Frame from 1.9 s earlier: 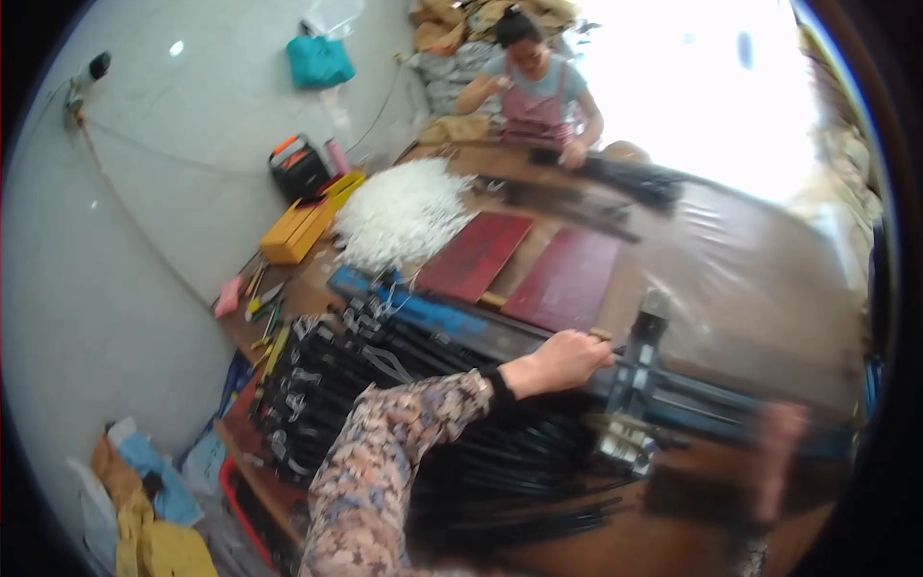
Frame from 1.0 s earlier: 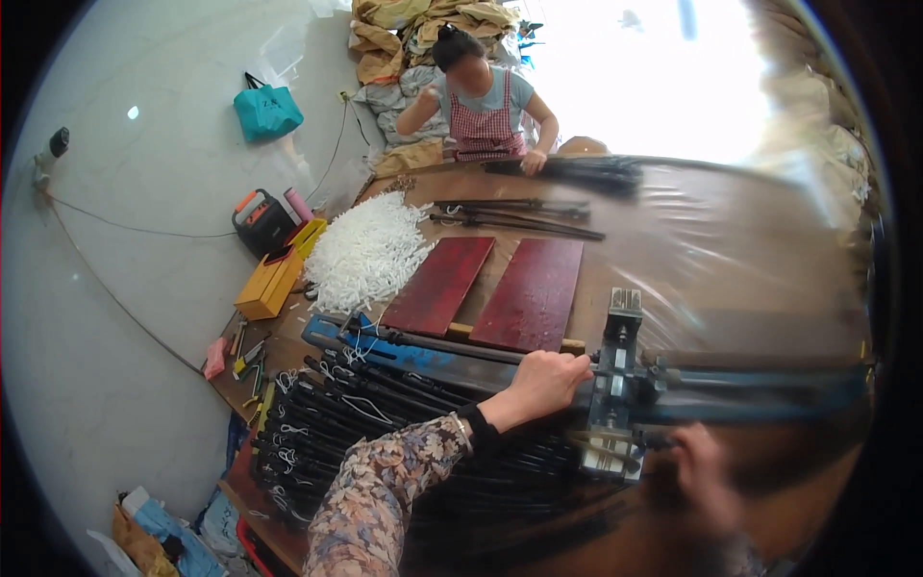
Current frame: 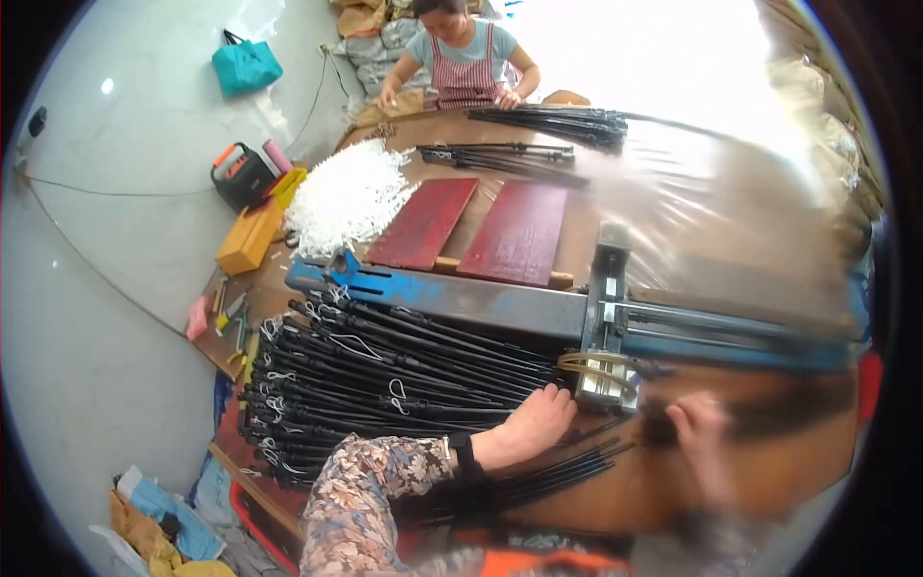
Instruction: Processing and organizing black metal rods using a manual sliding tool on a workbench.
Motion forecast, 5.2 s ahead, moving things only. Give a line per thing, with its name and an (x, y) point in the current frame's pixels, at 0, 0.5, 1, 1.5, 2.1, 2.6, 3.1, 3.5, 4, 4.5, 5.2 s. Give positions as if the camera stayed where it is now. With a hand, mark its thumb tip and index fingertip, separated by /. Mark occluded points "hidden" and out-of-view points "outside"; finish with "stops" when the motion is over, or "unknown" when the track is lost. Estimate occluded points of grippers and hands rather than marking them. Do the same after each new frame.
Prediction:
black metal rod: hidden (465, 430) (484, 452) (517, 455) (687, 336) (711, 323) (665, 309) (678, 446) (613, 442) (638, 347) (680, 333)
long thin coil spring: hidden hidden (761, 427) (749, 449) (776, 413) (786, 397) (771, 374) (770, 280) hidden hidden hidden
left hand: (558, 420)/(558, 414) (567, 449)/(588, 423) (603, 449)/(604, 441) (627, 467)/(621, 459) (694, 356)/(717, 343) (718, 348)/(734, 336) (683, 314)/(703, 309) (712, 434)/(718, 417) (656, 411)/(654, 398) (703, 343)/(693, 343) (715, 328)/(703, 330)
right hand: (672, 410)/(676, 408) (656, 433)/(655, 433) (673, 447)/(674, 444) (678, 477)/(676, 448) (752, 399)/(773, 376) (774, 376)/(795, 357) (774, 373)/(783, 358) (743, 372)/(742, 364) (767, 339)/(768, 339) (783, 333)/(783, 332) (772, 378)/(777, 364)

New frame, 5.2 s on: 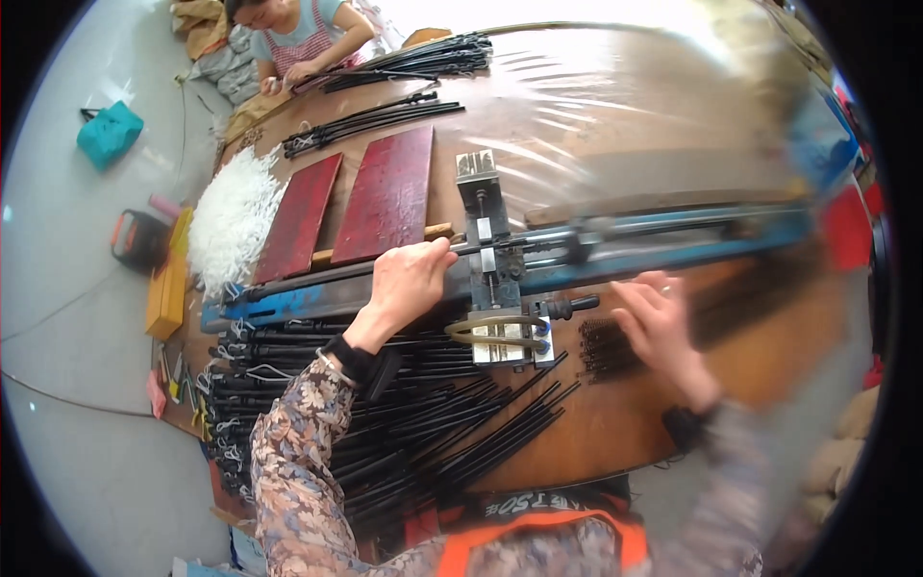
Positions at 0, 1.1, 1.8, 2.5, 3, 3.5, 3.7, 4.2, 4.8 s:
black metal rod: (368, 270) (343, 200) hidden hidden hidden hidden hidden hidden hidden
black metal rod: hidden hidden (474, 436) (479, 436) (495, 337) (494, 312) (488, 338) (313, 343) (223, 417)
long thin coil spring: hidden hidden (706, 348) (725, 378) (735, 351) (751, 363) (753, 374) (673, 267) (371, 170)
left hand: (456, 255)/(438, 261) (459, 437)/(442, 428) (550, 424)/(540, 421) (553, 436)/(550, 424) (545, 362)/(586, 334) (543, 332)/(606, 305) (533, 346)/(597, 326) (388, 331)/(403, 305) (247, 397)/(239, 380)
right hand: (619, 309)/(618, 287) (614, 347)/(617, 338) (613, 398)/(622, 387) (639, 395)/(655, 350) (698, 340)/(717, 303) (693, 327)/(707, 294) (662, 338)/(684, 297) (723, 321)/(721, 304) (459, 275)/(466, 269)

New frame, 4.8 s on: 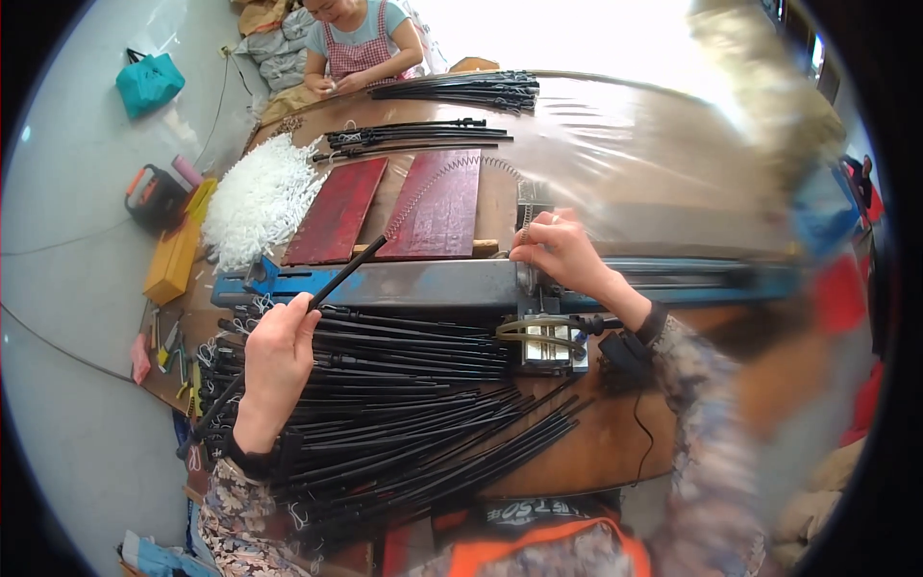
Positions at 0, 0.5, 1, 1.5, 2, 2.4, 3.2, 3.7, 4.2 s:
black metal rod: (281, 329) (354, 290) (390, 266) (393, 268) (416, 268) (384, 236) hidden hidden hidden
left hand: (315, 313)/(312, 294) (395, 286)/(396, 272) (503, 267)/(491, 269) (497, 270)/(486, 272) (495, 274)/(483, 275) (457, 253)/(449, 249) (482, 381)/(467, 376) (550, 413)/(536, 405) (579, 419)/(562, 414)
right hand: (515, 251)/(518, 248) (666, 260)/(667, 260) (696, 266)/(700, 270) (669, 307)/(669, 288) (612, 346)/(611, 327) (602, 400)/(603, 345) (617, 379)/(618, 371) (619, 393)/(621, 380) (611, 415)/(613, 407)

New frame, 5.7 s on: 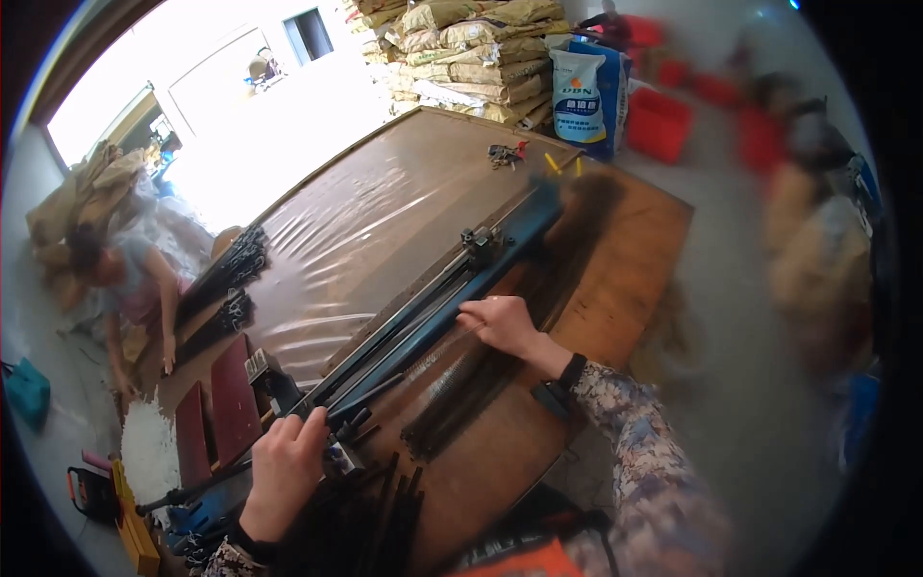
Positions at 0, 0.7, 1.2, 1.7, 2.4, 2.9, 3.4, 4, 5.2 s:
black metal rod: (274, 450) (258, 469) (259, 504) (180, 531) (204, 546) (231, 461) (237, 468) (245, 460) hidden
long thin coil spring: (476, 317) (455, 365) (403, 349) (239, 328) (232, 410) hidden hidden hidden hidden
left hand: (326, 438)/(327, 418) (308, 452)/(309, 431) (292, 476)/(287, 457) (187, 510)/(177, 504) (211, 522)/(201, 514) (294, 417)/(285, 421) (297, 422)/(289, 423) (292, 426)/(286, 435) (323, 492)/(314, 495)
right hand: (444, 334)/(441, 317) (404, 407)/(384, 379) (376, 399)/(360, 383) (298, 376)/(297, 376) (295, 411)/(294, 405) (435, 284)/(437, 279) (440, 289)/(441, 283) (404, 404)/(384, 391) (429, 421)/(423, 417)

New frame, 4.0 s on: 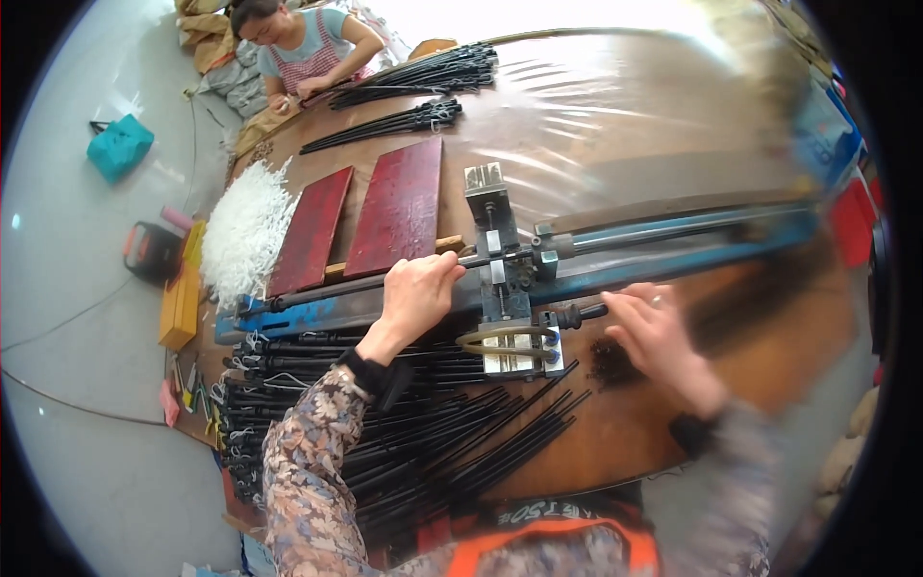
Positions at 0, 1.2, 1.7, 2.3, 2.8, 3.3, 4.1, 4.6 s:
black metal rod: hidden hidden (456, 414) (502, 378) (511, 318) (531, 332) (253, 345) (265, 376)
long thin coil spring: hidden hidden (686, 350) (711, 344) (726, 327) (729, 369) (489, 123) (392, 196)
left hand: (464, 268)/(448, 275) (446, 360)/(433, 358) (554, 402)/(542, 394) (570, 371)/(608, 344) (557, 327)/(594, 303) (578, 345)/(604, 324) (279, 329)/(270, 297) (298, 348)/(289, 321)
right hand: (615, 324)/(609, 297) (615, 353)/(614, 345) (606, 382)/(609, 368) (673, 354)/(690, 329) (710, 310)/(719, 296) (655, 340)/(666, 308) (505, 250)/(503, 244) (507, 254)/(508, 254)

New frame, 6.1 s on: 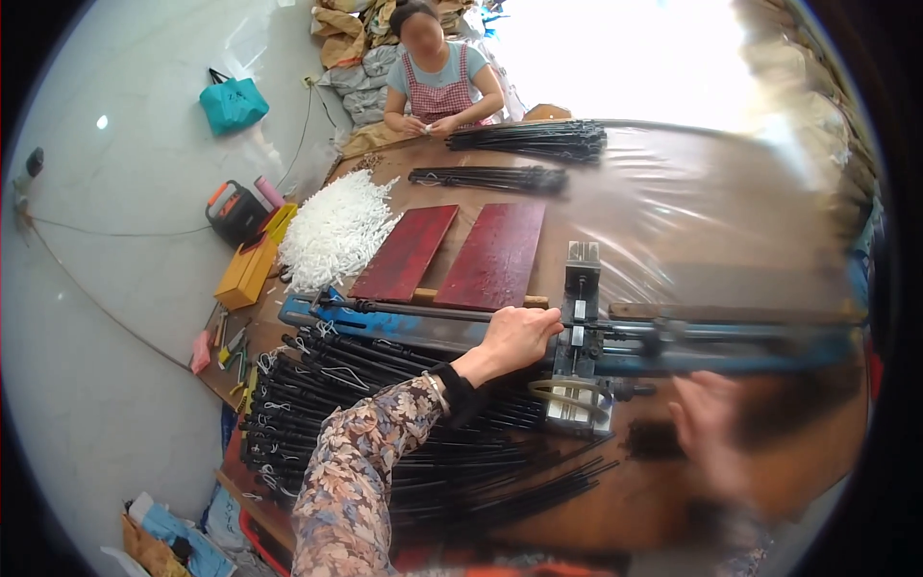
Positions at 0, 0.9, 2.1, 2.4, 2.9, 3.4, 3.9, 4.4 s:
black metal rod: (454, 314) (445, 282) hidden hidden hidden hidden hidden hidden
black metal rod: hidden hidden (443, 460) (505, 402) (538, 365) (434, 360) (350, 311) (327, 353)
long thin coil spring: hidden hidden (720, 439) (727, 411) (746, 409) (714, 376) (592, 198) (495, 240)
left hand: (562, 326)/(547, 326) (498, 375)/(492, 368) (544, 469)/(567, 447) (582, 415)/(608, 405) (620, 396)/(661, 378) (520, 374)/(555, 349) (390, 308)/(387, 288) (368, 343)/(364, 323)
right hand: (680, 406)/(683, 381) (662, 455)/(654, 441) (625, 463)/(625, 449) (712, 401)/(729, 371) (685, 416)/(715, 366) (700, 385)/(700, 361) (606, 319)/(603, 318) (536, 335)/(546, 330)

